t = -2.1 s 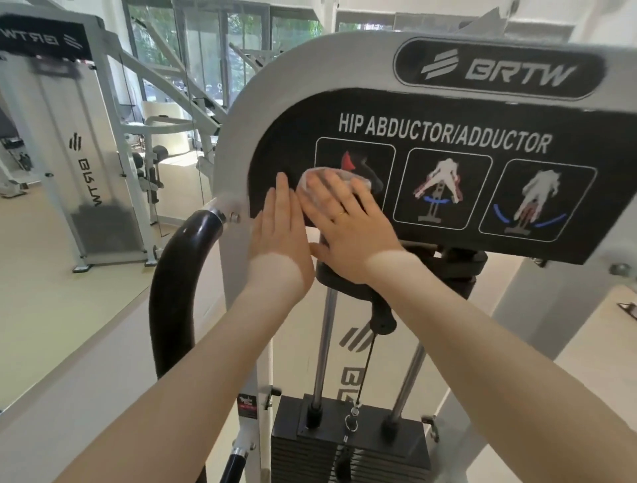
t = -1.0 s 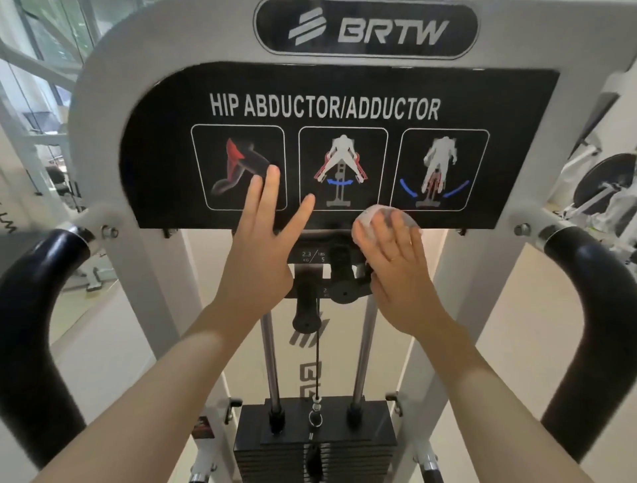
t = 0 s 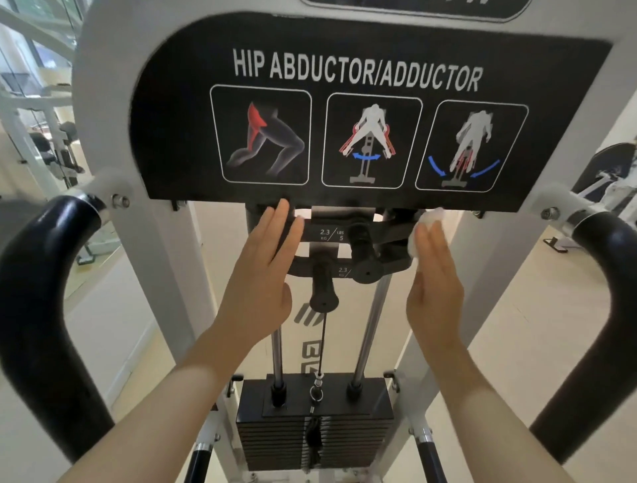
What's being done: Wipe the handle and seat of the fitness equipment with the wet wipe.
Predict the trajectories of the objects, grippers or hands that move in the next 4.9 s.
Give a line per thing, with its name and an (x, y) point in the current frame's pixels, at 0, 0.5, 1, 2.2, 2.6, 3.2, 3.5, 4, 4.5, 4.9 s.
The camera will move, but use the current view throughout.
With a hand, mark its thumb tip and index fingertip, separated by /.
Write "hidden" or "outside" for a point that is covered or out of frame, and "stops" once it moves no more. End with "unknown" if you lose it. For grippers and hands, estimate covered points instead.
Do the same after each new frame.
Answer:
white wet wipe: (425, 227) (404, 232) (384, 248) (275, 273) (279, 343) (329, 324) (383, 291) (363, 360) (383, 345) (417, 463)
left hand: (279, 271)/(299, 216) (272, 294)/(294, 235) (272, 290)/(284, 232) (230, 356)/(221, 300) (250, 366)/(244, 324) (272, 350)/(268, 318) (312, 352)/(318, 323) (305, 366)/(320, 350) (328, 373)/(332, 350) (420, 463)/(423, 446)
right hand: (422, 266)/(420, 222) (390, 270)/(399, 226) (373, 293)/(367, 245) (265, 279)/(271, 254) (276, 343)/(271, 330) (332, 317)/(327, 311) (373, 291)/(383, 280) (353, 359)/(356, 359) (378, 336)/(375, 324) (403, 456)/(399, 454)

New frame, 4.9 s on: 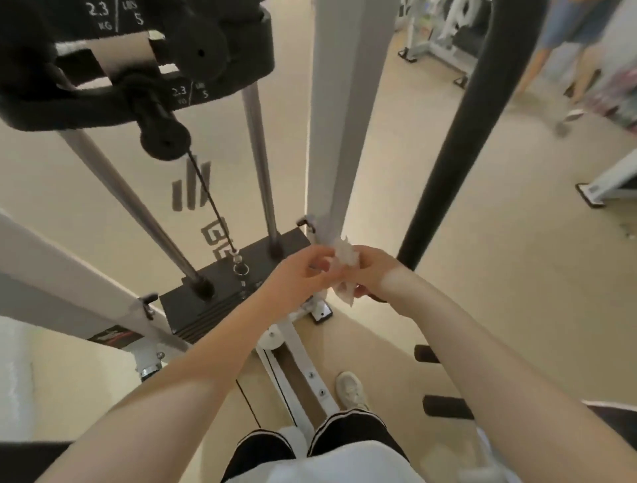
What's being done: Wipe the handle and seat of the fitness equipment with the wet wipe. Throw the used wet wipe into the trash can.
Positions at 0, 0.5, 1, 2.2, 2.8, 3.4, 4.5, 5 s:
white wet wipe: (344, 269) (519, 289) (598, 245) outside outside outside outside outside
left hand: (347, 267)/(346, 254) (524, 299)/(520, 293) (579, 242)/(593, 253) outside outside outside outside unknown
right hand: (332, 270)/(328, 270) (504, 299)/(490, 291) (600, 253)/(592, 247) outside outside outside outside outside

